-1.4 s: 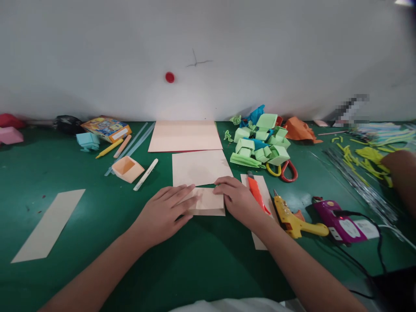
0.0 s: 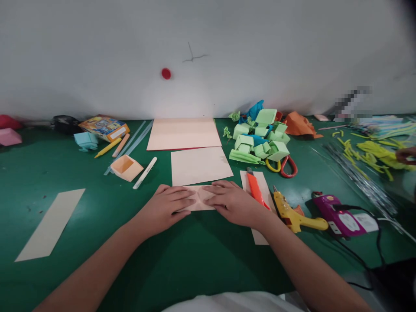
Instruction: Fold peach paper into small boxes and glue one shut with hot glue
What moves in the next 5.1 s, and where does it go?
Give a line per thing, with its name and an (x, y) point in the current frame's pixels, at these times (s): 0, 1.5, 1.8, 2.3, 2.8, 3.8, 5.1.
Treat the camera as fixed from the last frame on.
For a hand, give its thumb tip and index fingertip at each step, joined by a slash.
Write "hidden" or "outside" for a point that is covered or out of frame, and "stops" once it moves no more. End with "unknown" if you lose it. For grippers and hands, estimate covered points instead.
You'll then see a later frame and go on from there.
left hand: (189, 211)/(197, 203) (181, 206)/(198, 195) (183, 207)/(198, 194) (181, 207)/(196, 198) (172, 211)/(189, 199) (177, 213)/(183, 187) (190, 229)/(211, 221)
right hand: (216, 204)/(205, 206) (206, 204)/(197, 199) (205, 202)/(198, 197) (219, 191)/(215, 195) (221, 192)/(217, 195) (212, 208)/(202, 192) (223, 184)/(214, 182)

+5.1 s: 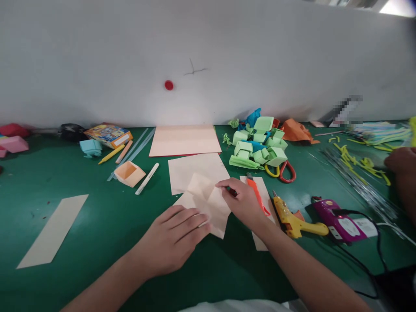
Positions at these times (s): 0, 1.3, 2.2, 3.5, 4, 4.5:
peach origami paper square: (203, 205) (196, 197) (195, 193) stops
left hand: (192, 234)/(212, 226) (192, 224)/(201, 222) (191, 216)/(200, 213) (186, 229)/(205, 212) (203, 250)/(202, 213) (185, 225)/(200, 213)
right hand: (224, 189)/(215, 187) (214, 225)/(205, 218) (210, 204)/(207, 205) (206, 202)/(197, 201) (208, 201)/(197, 201) (209, 201)/(198, 201)

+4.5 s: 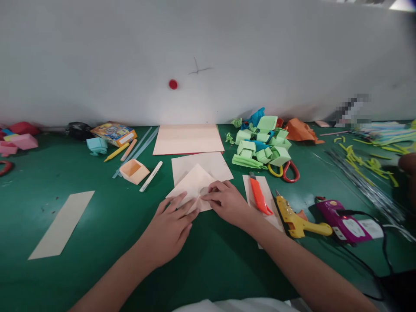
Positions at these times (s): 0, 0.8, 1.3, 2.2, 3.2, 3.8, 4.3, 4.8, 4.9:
left hand: (188, 222)/(202, 210) (182, 221)/(201, 211) (184, 221)/(200, 209) (184, 216)/(192, 216) (193, 221)/(203, 217) (195, 226)/(206, 223) (191, 231)/(204, 224) (195, 236)/(208, 221) (196, 236)/(207, 222)
right hand: (212, 199)/(200, 198) (209, 212)/(199, 210) (215, 213)/(210, 215) (224, 205)/(217, 208) (207, 205)/(201, 198) (205, 203)/(204, 199) (206, 203)/(204, 199) (207, 204)/(202, 199) (209, 207)/(202, 204)

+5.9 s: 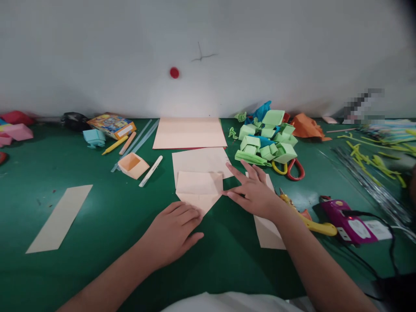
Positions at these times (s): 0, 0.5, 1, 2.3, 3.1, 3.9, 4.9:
peach origami paper square: (199, 190) (206, 191) (204, 190) (203, 192) (205, 193) (210, 195) (206, 201)
left hand: (202, 231)/(205, 220) (190, 220)/(196, 220) (186, 206)/(191, 202) (198, 226)/(210, 221) (198, 229)/(207, 226) (194, 227)/(207, 226) (181, 209)/(190, 209)
right hand: (229, 194)/(226, 198) (233, 191)/(221, 183) (218, 206)/(218, 206) (208, 196)/(204, 186) (216, 216)/(216, 221) (237, 188)/(234, 188) (228, 220)/(209, 197)

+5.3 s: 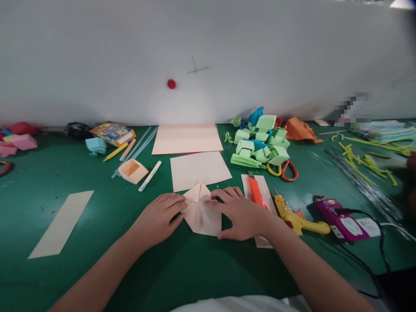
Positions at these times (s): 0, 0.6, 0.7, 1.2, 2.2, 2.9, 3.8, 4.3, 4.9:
left hand: (183, 212)/(189, 207) (183, 213)/(191, 209) (184, 216)/(192, 209) (188, 220)/(196, 210) (193, 230)/(204, 224) (188, 236)/(204, 229) stops
right hand: (218, 240)/(203, 205) (220, 228)/(214, 231) (219, 226)/(216, 232) (208, 206)/(203, 208) (203, 208)/(201, 197) (204, 209)/(203, 203) (210, 214)/(200, 199) (220, 205)/(201, 196) (222, 204)/(204, 197)

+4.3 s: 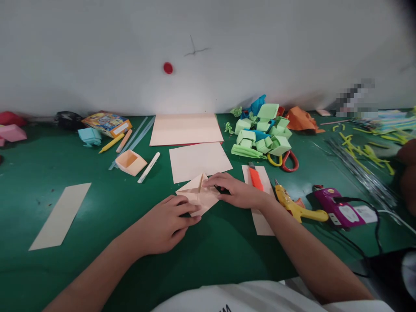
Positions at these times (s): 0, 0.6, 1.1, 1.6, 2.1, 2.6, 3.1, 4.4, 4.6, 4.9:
left hand: (187, 226)/(203, 221) (187, 226)/(204, 221) (187, 227)/(204, 222) (188, 224)/(203, 221) (185, 228)/(201, 222) (183, 224)/(200, 216) (183, 223)/(197, 224) (184, 205)/(194, 192) (184, 206)/(191, 199) (184, 210)/(191, 201)
right hand: (220, 196)/(202, 187) (222, 194)/(204, 188) (223, 192)/(206, 188) (223, 194)/(204, 190) (221, 195)/(208, 196) (216, 199)/(209, 199) (215, 199)/(210, 200) (214, 197)/(195, 191) (215, 198)/(195, 193) (211, 213)/(196, 195)

